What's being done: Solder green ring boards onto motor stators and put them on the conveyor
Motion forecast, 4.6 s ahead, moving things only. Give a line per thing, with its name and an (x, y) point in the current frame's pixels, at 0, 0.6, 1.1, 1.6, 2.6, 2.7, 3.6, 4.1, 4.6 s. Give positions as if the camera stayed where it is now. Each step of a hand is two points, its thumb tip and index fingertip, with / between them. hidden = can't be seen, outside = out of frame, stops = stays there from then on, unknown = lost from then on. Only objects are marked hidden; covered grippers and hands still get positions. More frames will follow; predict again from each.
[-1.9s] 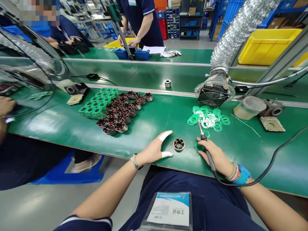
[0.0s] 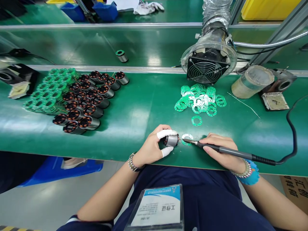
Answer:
soldering iron: (225, 150) (225, 150) (225, 150) (226, 151) (225, 151) (215, 154) (212, 148) (207, 140) (187, 142)
green ring board: (187, 139) (187, 139) (187, 139) (187, 139) (187, 139) (191, 141) (194, 146) (190, 136) (176, 141)
left hand: (171, 147)/(177, 135) (171, 147)/(177, 134) (172, 147)/(176, 134) (172, 147)/(177, 134) (172, 147)/(176, 134) (174, 148)/(174, 133) (181, 151)/(176, 133) (181, 152)/(177, 134) (178, 148)/(172, 139)
right hand: (204, 146)/(199, 144) (204, 147)/(198, 144) (205, 147)/(199, 144) (205, 147)/(199, 144) (207, 145)/(202, 139) (205, 147)/(197, 144) (192, 158)/(193, 136) (185, 143)/(190, 126) (171, 153)/(170, 136)

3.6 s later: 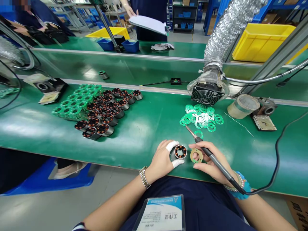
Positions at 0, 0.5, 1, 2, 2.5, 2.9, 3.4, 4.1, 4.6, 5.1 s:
soldering iron: (212, 157) (208, 150) (191, 152) (201, 158) (199, 154) (199, 151) (200, 153) (200, 157) stops
green ring board: (196, 156) (192, 147) (180, 152) (179, 153) (178, 153) (178, 153) (178, 153) (181, 153) stops
left hand: (184, 162)/(180, 144) (185, 162)/(181, 146) (181, 159)/(177, 149) (178, 162)/(179, 154) (176, 161)/(177, 154) (177, 161)/(177, 154) (176, 161)/(177, 154) (181, 160)/(182, 154) (172, 157)/(177, 156) (181, 154)/(176, 154)
right hand: (195, 166)/(197, 146) (190, 152)/(194, 138) (177, 161)/(176, 146) (190, 154)/(186, 148) (190, 153)/(187, 143) (189, 153)/(187, 141) (190, 152)/(188, 140) (189, 154)/(185, 146) (185, 157)/(182, 147) (184, 156)/(181, 146)

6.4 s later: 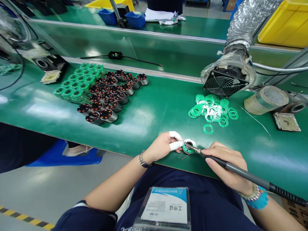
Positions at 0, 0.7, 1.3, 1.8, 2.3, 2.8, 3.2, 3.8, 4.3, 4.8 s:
soldering iron: (230, 167) (212, 156) (207, 157) (202, 156) (231, 167) (236, 167) (236, 167) (211, 157) (208, 157) (207, 160)
left hand: (185, 145)/(181, 143) (185, 145)/(182, 144) (190, 152)/(187, 150) (192, 151)/(187, 149) (187, 150)/(184, 149) (187, 149)/(184, 149) (187, 150)/(184, 149) (187, 149)/(183, 148) (187, 155)/(187, 152) (192, 153)/(188, 153)
right hand: (208, 159)/(201, 154) (198, 153)/(192, 144) (193, 156)/(194, 143) (192, 148)/(187, 142) (211, 159)/(207, 149) (214, 159)/(208, 154) (214, 159)/(208, 155) (197, 155)/(192, 142) (194, 156)/(195, 143) (197, 150)/(192, 148)

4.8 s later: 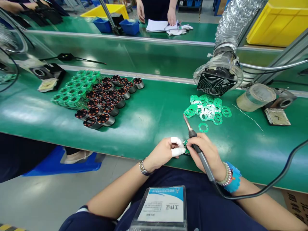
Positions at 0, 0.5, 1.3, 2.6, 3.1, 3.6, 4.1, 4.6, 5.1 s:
soldering iron: (201, 156) (217, 163) (230, 171) (204, 154) (203, 155) (202, 156) (202, 156) (203, 154) (203, 156)
left hand: (188, 151)/(184, 151) (185, 150)/(182, 152) (184, 150)/(182, 151) (176, 153)/(183, 150) (182, 148)/(182, 157) (179, 150)/(178, 155) (188, 151)/(181, 153) (183, 144)/(181, 147) (182, 145)/(179, 152)
right hand: (192, 147)/(187, 145) (203, 155)/(198, 150) (212, 164)/(206, 158) (190, 154)/(191, 142) (189, 155)/(190, 143) (188, 154)/(189, 143) (188, 154)/(189, 144) (189, 153)/(190, 141) (189, 153)/(188, 143)

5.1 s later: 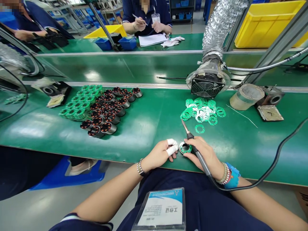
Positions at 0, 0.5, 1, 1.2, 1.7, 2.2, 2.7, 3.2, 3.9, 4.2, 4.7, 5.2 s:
left hand: (179, 147)/(177, 153) (176, 148)/(177, 150) (175, 150)/(177, 147) (177, 149)/(176, 148) (181, 147)/(177, 149) (182, 147)/(181, 147) (184, 144)/(182, 140) (182, 148)/(181, 152) (183, 148)/(181, 152) (182, 150)/(183, 148) (184, 145)/(181, 151) (191, 147)/(184, 149)

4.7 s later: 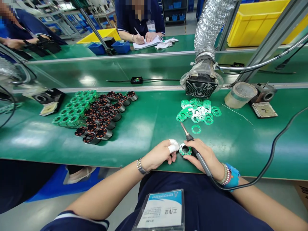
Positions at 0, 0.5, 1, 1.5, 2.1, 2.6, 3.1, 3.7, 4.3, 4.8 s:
soldering iron: (199, 157) (199, 157) (243, 133) (251, 115) (232, 124) (218, 129) (209, 151) (222, 149) (200, 156) (199, 158)
copper-wound motor stator: (185, 150) (185, 151) (184, 152) (161, 90) (164, 80) stops
green ring board: (185, 150) (185, 151) (186, 150) (161, 87) (163, 77) stops
copper-wound motor stator: (104, 134) (104, 134) (104, 134) (104, 134) (104, 134) (104, 134) (99, 134) (137, 137) (170, 152) (170, 151)
green ring board: hidden hidden hidden hidden (219, 107) (211, 118) (200, 146) (198, 148) (191, 151) (188, 155)
left hand: (181, 147)/(178, 152) (187, 148)/(181, 151) (189, 163)/(190, 146) (170, 87)/(164, 85) (176, 90)/(170, 79) (163, 134)/(161, 122) (111, 134)/(102, 131) (142, 138)/(143, 137) (168, 160)/(172, 148) (168, 163)/(169, 138)
right hand: (185, 156)/(184, 147) (185, 156)/(184, 146) (226, 121)/(229, 112) (239, 108)/(239, 104) (221, 119)/(220, 113) (213, 127)/(210, 122) (198, 150)/(196, 142) (215, 149)/(208, 141) (192, 155)/(187, 149) (188, 158)/(186, 153)

